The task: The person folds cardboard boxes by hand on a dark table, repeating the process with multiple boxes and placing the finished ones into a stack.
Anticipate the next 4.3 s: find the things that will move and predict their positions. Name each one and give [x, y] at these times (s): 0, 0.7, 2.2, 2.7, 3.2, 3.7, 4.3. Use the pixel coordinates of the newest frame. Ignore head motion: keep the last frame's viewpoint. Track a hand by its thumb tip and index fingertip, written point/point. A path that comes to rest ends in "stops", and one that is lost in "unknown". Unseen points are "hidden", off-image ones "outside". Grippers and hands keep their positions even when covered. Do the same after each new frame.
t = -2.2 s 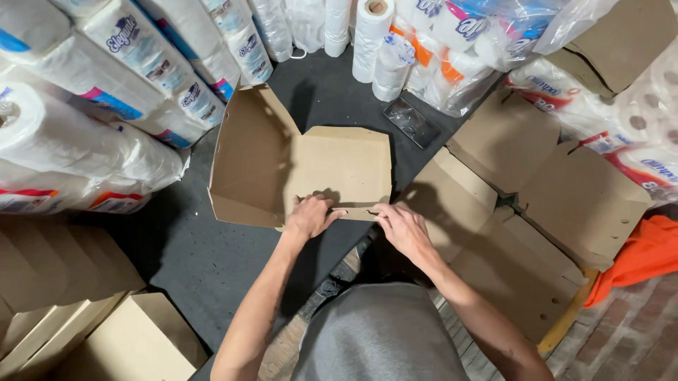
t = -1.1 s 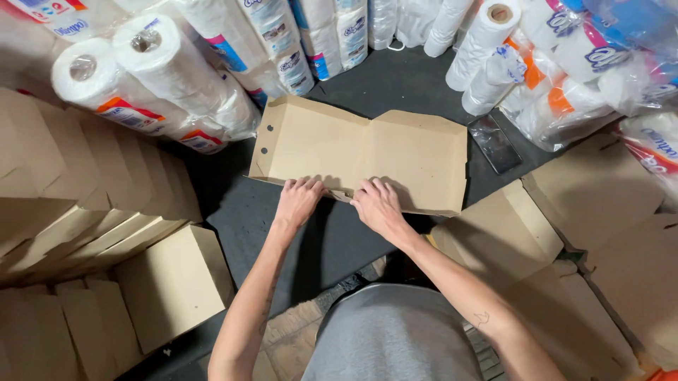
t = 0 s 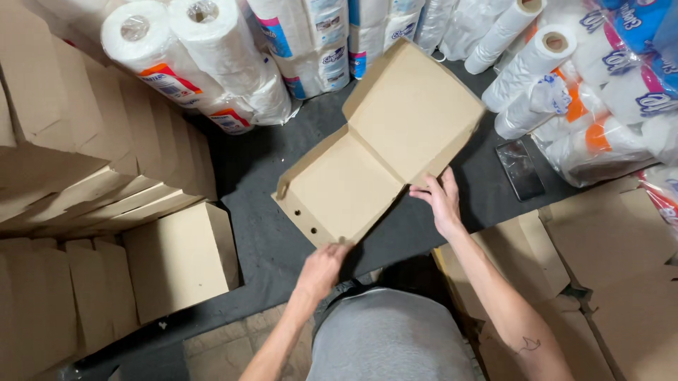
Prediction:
brown cardboard pizza box: [376, 153] [368, 149] [366, 145] [365, 144] [365, 149] [362, 195] [357, 199]
left hand: [343, 264]/[351, 246] [291, 231]/[294, 231] [314, 233]/[318, 223] [317, 233]/[319, 225] [322, 241]/[321, 234] [284, 215]/[316, 214] [316, 230]/[313, 230]
right hand: [425, 174]/[436, 162] [396, 249]/[402, 248] [401, 238]/[408, 240] [391, 240]/[403, 241] [405, 155]/[412, 136] [419, 198]/[407, 196] [392, 230]/[393, 210]

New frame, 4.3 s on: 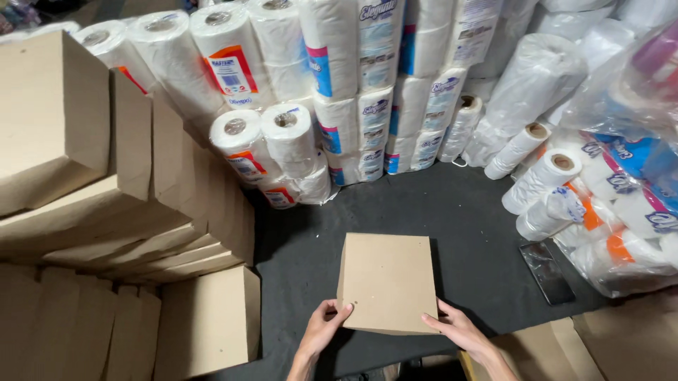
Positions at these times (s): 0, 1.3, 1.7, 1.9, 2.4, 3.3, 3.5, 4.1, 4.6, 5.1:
brown cardboard pizza box: [388, 282] [200, 330] [192, 324] [221, 304] stops
flat cardboard pizza box blank: [540, 357] [540, 357] [540, 357] [540, 357] [540, 357] outside outside [409, 272] [411, 267] [426, 263]
left hand: [349, 306]/[345, 306] [212, 363]/outside [190, 366]/outside [192, 363]/outside [357, 369]/[343, 368] [413, 369]/[407, 372] [412, 365]/[408, 369] [385, 364]/[380, 364] [391, 318]/[392, 316] [412, 313]/[410, 307]
right hand: [423, 316]/[423, 296] [356, 372]/[347, 356] [378, 376]/[370, 362] outside outside outside outside [387, 335]/[355, 302] [441, 333]/[442, 326] [435, 315]/[438, 320]

